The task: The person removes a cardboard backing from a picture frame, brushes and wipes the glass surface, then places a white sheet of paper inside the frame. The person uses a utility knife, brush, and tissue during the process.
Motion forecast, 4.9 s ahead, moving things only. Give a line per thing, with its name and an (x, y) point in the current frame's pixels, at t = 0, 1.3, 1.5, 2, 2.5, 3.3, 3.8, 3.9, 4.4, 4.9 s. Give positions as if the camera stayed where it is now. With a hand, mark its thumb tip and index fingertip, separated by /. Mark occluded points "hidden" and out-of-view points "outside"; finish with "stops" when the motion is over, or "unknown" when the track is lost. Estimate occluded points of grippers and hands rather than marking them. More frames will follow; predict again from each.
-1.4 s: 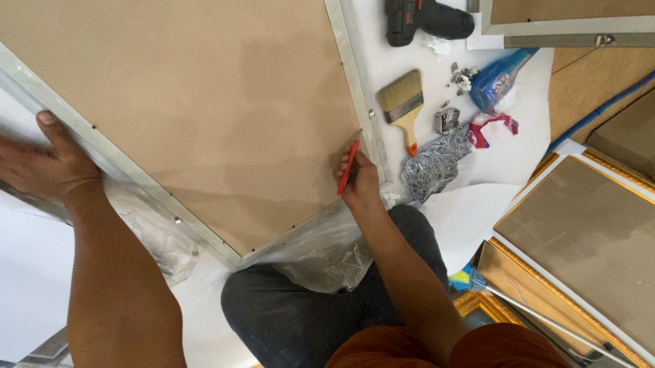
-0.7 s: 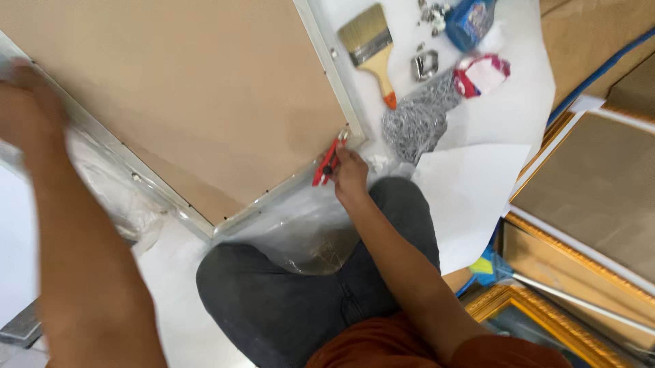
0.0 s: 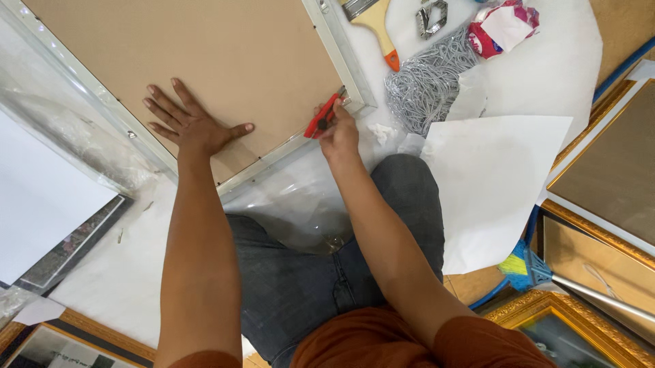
red utility knife: (323, 114) (334, 85) (339, 93) (296, 121) (255, 134) (241, 152) (215, 166) (218, 164) (213, 170) (275, 156)
left hand: (254, 126)/(168, 82) (259, 127)/(172, 79) (258, 127)/(171, 79) (249, 129)/(166, 78) (238, 139)/(163, 89) (238, 138)/(167, 87) (224, 134)/(174, 81) (223, 135)/(175, 80) (217, 132)/(191, 103) (226, 132)/(176, 79)
right hand: (340, 99)/(330, 101) (340, 101)/(334, 95) (341, 100)/(337, 99) (303, 118)/(301, 112) (260, 138)/(264, 130) (255, 149)/(251, 140) (225, 161)/(227, 154) (227, 161)/(229, 155) (226, 167)/(223, 165) (282, 149)/(287, 139)

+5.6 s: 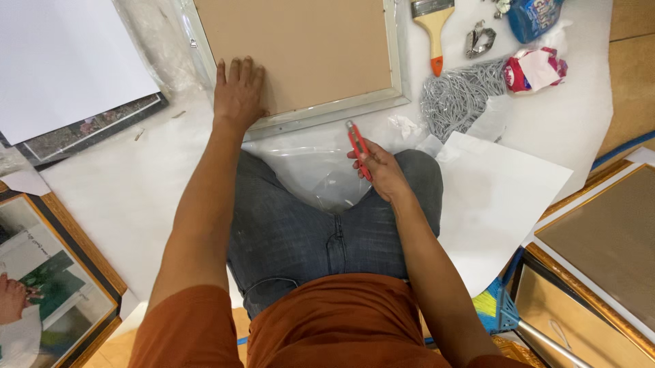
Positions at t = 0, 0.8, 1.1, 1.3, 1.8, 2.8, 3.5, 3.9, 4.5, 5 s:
red utility knife: (358, 150) (347, 148) (343, 155) (352, 161) stops
brown cardboard backing: (299, 49) (299, 49) (299, 49) (299, 49) (299, 49) outside (242, 242) (29, 328) outside (50, 300)
left hand: (268, 112)/(260, 62) (271, 119)/(286, 73) (274, 105)/(289, 73) (278, 104)/(288, 73) (287, 109)/(291, 71) (291, 144)/(251, 95) outside outside outside (54, 345)/(51, 354)
right hand: (361, 154)/(356, 140) (347, 153)/(350, 152) (340, 157)/(349, 143) (325, 127)/(323, 115) (297, 107)/(294, 112) (326, 70)/(316, 56) (434, 331)/(429, 243) outside (276, 301)/(253, 277) (322, 260)/(305, 250)

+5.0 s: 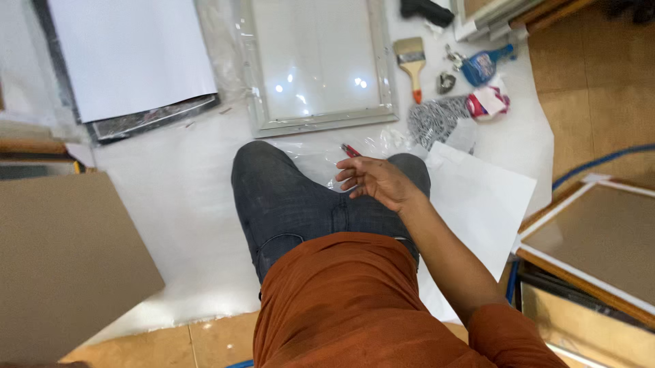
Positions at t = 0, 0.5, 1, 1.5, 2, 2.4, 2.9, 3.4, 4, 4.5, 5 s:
brown cardboard backing: (67, 261) (83, 268) stops
wide paintbrush with orange-tipped handle: (411, 63) (411, 63) (411, 63) (416, 49) (362, 39) (302, 75) (293, 85) (332, 98) (381, 32) outside outside
left hand: (73, 282)/(56, 304) (233, 161)/(198, 185) (254, 111)/(234, 143) (250, 110)/(215, 153) (254, 100)/(218, 148) (254, 112)/(220, 158) (254, 107)/(215, 148) (257, 108)/(218, 149) (254, 113)/(217, 156) (254, 109)/(219, 155) (255, 99)/(219, 146)
right hand: (357, 160)/(341, 166) (395, 160)/(383, 164) (419, 112)/(415, 116) (432, 89)/(440, 86) (368, 72)/(370, 66) (308, 112)/(312, 101) (299, 111)/(300, 95) (343, 116)/(340, 111) (367, 72)/(363, 68) (361, 26)/(361, 25) outside

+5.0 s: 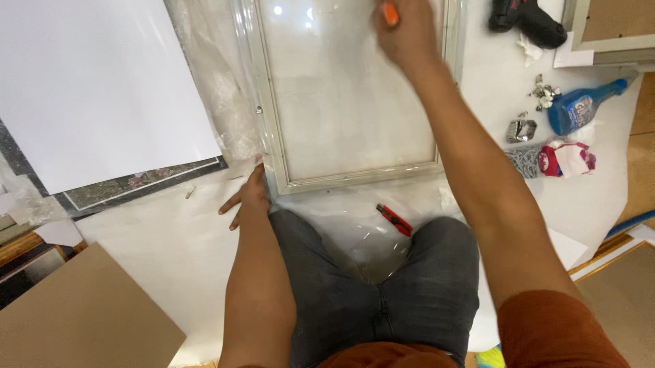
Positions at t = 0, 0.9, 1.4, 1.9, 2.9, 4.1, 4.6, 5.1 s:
wide paintbrush with orange-tipped handle: (389, 10) outside outside outside outside (311, 97) (357, 140) (441, 127)
left hand: (261, 153)/(219, 211) outside outside outside outside unknown
right hand: (381, 15)/(380, 17) (428, 21)/(437, 2) outside outside outside (322, 121)/(319, 112) (366, 147)/(348, 141) (432, 133)/(427, 125)

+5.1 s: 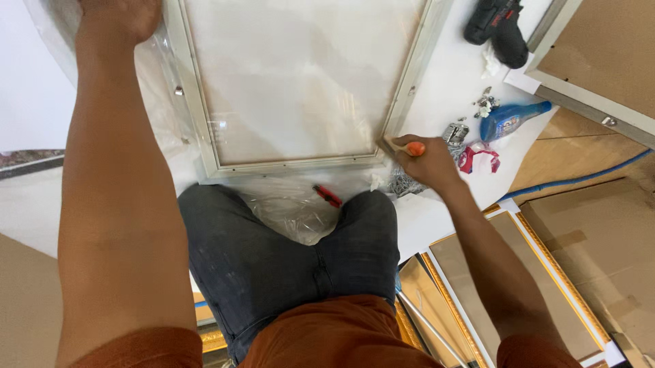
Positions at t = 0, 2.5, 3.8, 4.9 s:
wide paintbrush with orange-tipped handle: (399, 146) (431, 140) stops
white tissue: hidden (450, 201) (346, 311) outside
right hand: (389, 153)/(385, 140) (431, 210)/(434, 204) (389, 288)/(385, 277) outside/(362, 361)

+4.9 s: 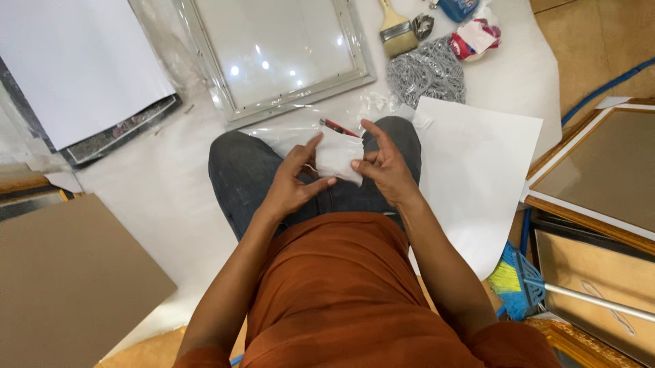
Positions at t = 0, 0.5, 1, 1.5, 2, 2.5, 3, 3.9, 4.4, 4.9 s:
white tissue: (339, 156) (319, 158) (313, 126) (327, 82) (311, 42) (238, 64) (287, 59) (300, 28) (228, 48) (242, 13)
left hand: (332, 180)/(320, 141) (309, 155)/(310, 155) (226, 83)/(214, 77) (206, 82)/(193, 90) (187, 61)/(177, 53) (193, 63)/(177, 52) stops
right hand: (352, 163)/(361, 126) (331, 159)/(330, 134) (322, 115)/(322, 115) (336, 74)/(339, 75) (302, 70)/(305, 45) (233, 90)/(241, 63) (269, 76)/(289, 58) (288, 55)/(294, 30) (228, 70)/(231, 43) (234, 41)/(245, 13)

